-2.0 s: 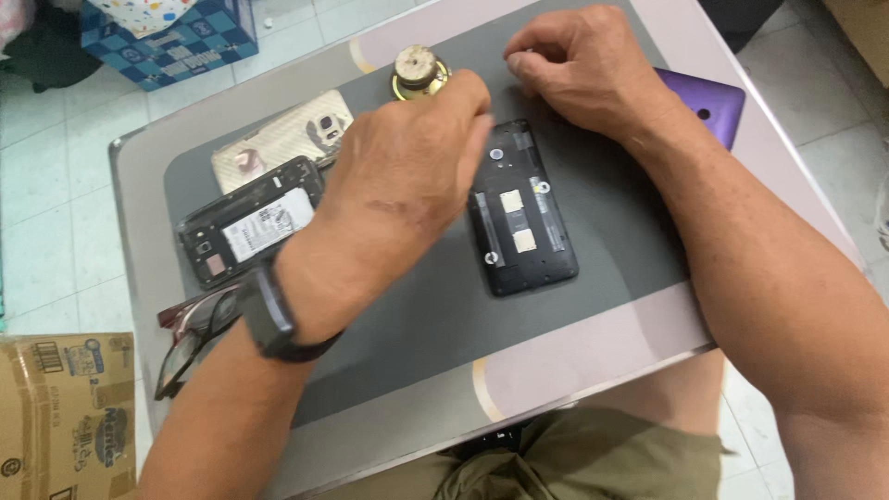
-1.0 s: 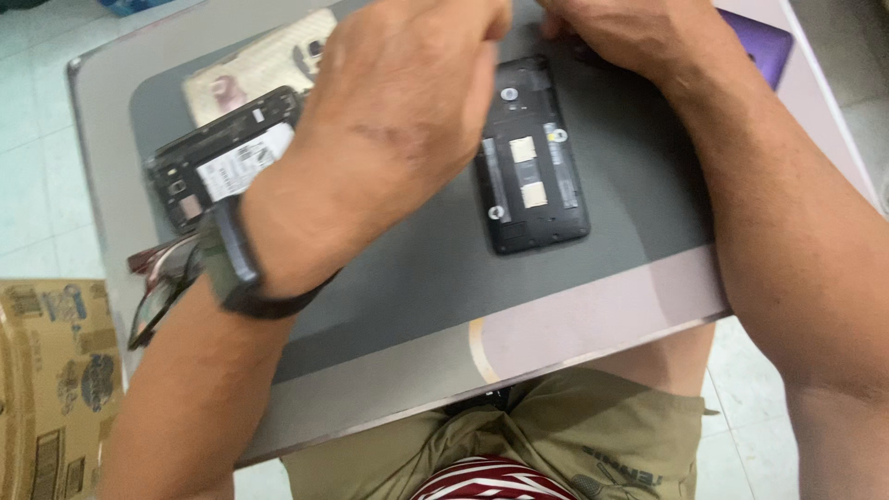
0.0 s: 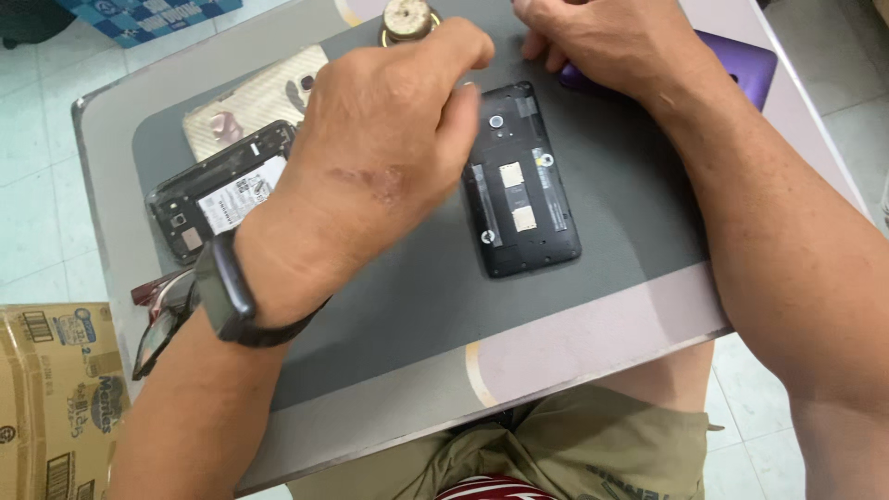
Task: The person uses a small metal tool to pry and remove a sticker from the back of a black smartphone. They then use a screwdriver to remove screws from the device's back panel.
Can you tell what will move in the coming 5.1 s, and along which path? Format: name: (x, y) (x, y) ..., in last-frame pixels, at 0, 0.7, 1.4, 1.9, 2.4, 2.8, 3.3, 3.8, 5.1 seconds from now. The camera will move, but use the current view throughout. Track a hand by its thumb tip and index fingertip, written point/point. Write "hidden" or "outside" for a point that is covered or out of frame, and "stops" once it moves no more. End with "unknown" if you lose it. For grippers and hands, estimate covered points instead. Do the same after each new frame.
left hand: (456, 91)/(469, 75) (486, 81)/(445, 95) (490, 84)/(457, 83) (486, 102)/(472, 69) (459, 119)/(500, 64) (465, 116)/(492, 65) (464, 118)/(497, 60) (457, 127)/(525, 43) (454, 116)/(496, 37)
right hand: (523, 5)/(530, 60) outside/(528, 46) (527, 8)/(512, 27) (526, 11)/(511, 29) (529, 10)/(509, 26) (526, 9)/(508, 13) (524, 6)/(513, 24) (530, 13)/(523, 33) (527, 11)/(507, 16)

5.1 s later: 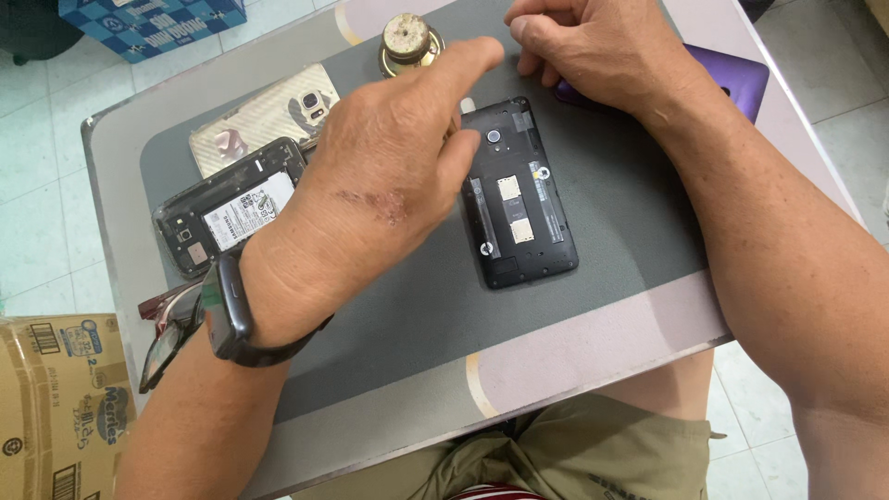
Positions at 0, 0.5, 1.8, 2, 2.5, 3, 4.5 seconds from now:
small brass screwdriver: hidden hidden hidden hidden (442, 121) (446, 120) (438, 87)
left hand: (452, 134)/(492, 60) (449, 150)/(516, 82) (436, 138)/(501, 77) (438, 139)/(505, 85) (454, 132)/(475, 74) (451, 135)/(485, 77) (445, 51)/(443, 0)
right hand: (523, 29)/(504, 35) (526, 31)/(518, 50) (523, 30)/(504, 40) (522, 31)/(504, 43) (520, 28)/(505, 39) (520, 27)/(502, 30) (521, 25)/(504, 40)

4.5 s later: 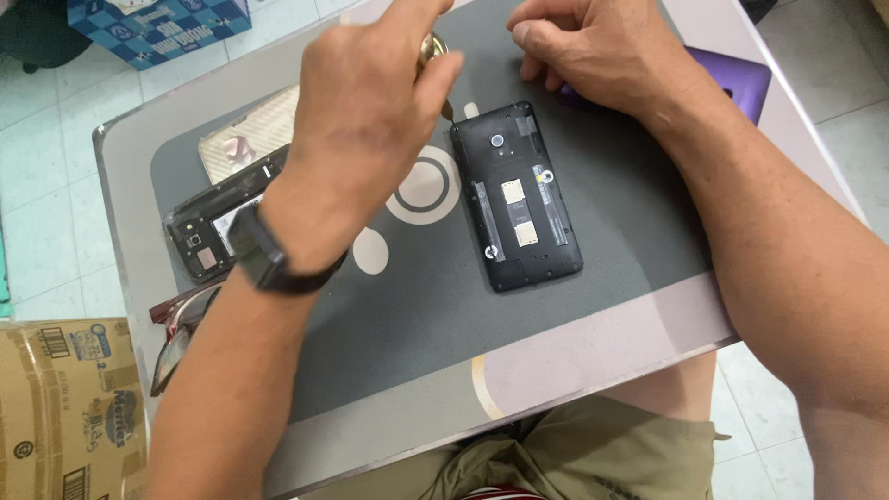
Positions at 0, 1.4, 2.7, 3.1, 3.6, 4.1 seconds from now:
left hand: (449, 59)/(447, 10) (455, 48)/(437, 39) (436, 68)/(474, 33) (464, 63)/(440, 25) (433, 77)/(480, 33) (430, 62)/(445, 28)

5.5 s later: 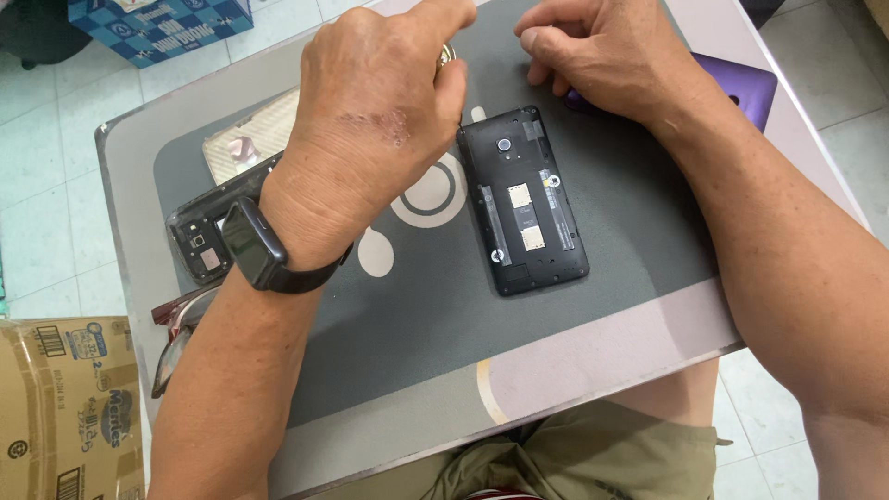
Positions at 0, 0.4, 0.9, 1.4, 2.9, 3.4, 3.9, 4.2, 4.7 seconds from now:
left hand: (435, 69)/(458, 24) (460, 59)/(463, 16) (447, 62)/(438, 35) (463, 41)/(435, 36) (451, 52)/(445, 45) (448, 68)/(491, 38) (467, 55)/(451, 38) (440, 69)/(482, 18) (464, 57)/(459, 22)

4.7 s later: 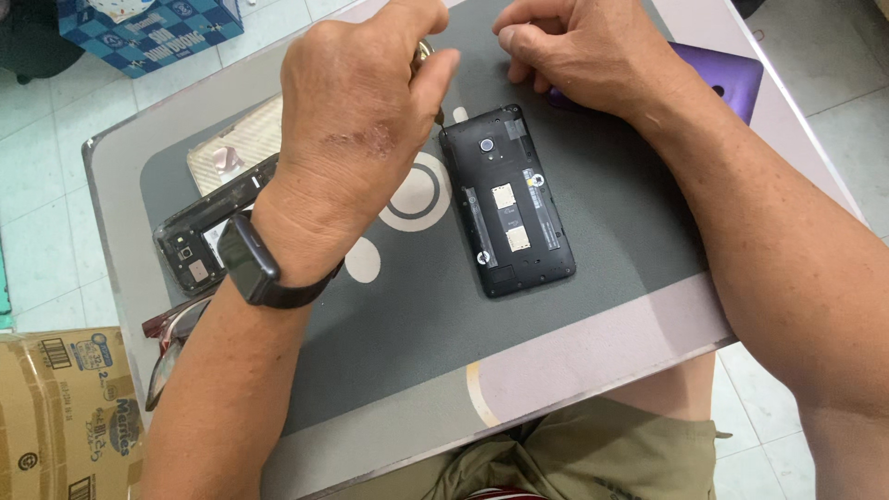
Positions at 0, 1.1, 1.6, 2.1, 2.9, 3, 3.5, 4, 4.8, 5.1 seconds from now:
small brass screwdriver: (436, 108) (428, 83) (439, 113) hidden hidden hidden hidden hidden hidden hidden
left hand: (441, 59)/(433, 24) (421, 79)/(443, 39) (439, 66)/(433, 20) (424, 73)/(435, 23) (416, 82)/(430, 44) (414, 83)/(431, 41) (405, 102)/(471, 30) (417, 78)/(451, 12) (414, 58)/(436, 14) (433, 71)/(437, 21)

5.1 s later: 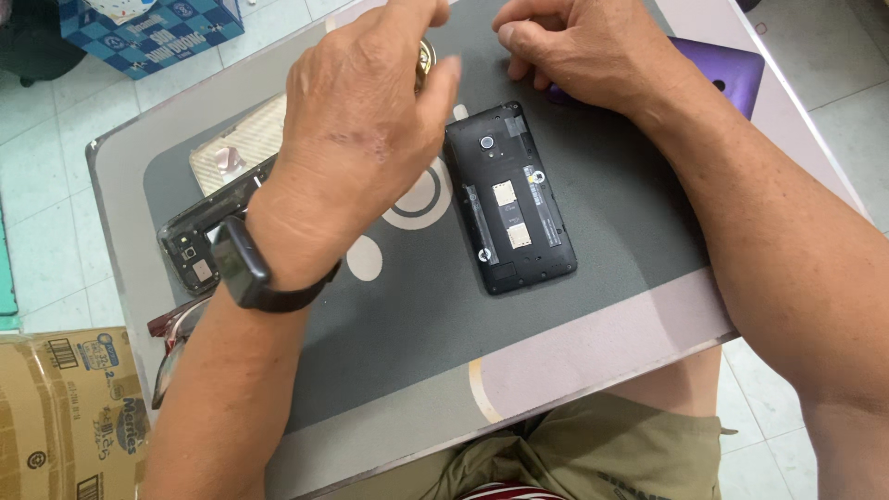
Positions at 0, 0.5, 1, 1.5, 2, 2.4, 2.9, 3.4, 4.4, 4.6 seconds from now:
small brass screwdriver: hidden (434, 107) (432, 99) (430, 92) (428, 85) (422, 81) (428, 89) (431, 98) (431, 90) (432, 89)
left hand: (432, 70)/(434, 19) (402, 73)/(450, 9) (454, 52)/(435, 26) (429, 58)/(437, 20) (441, 42)/(405, 64) (423, 38)/(406, 63) (422, 54)/(390, 80) (429, 25)/(363, 91) (420, 57)/(440, 14) (413, 60)/(443, 34)

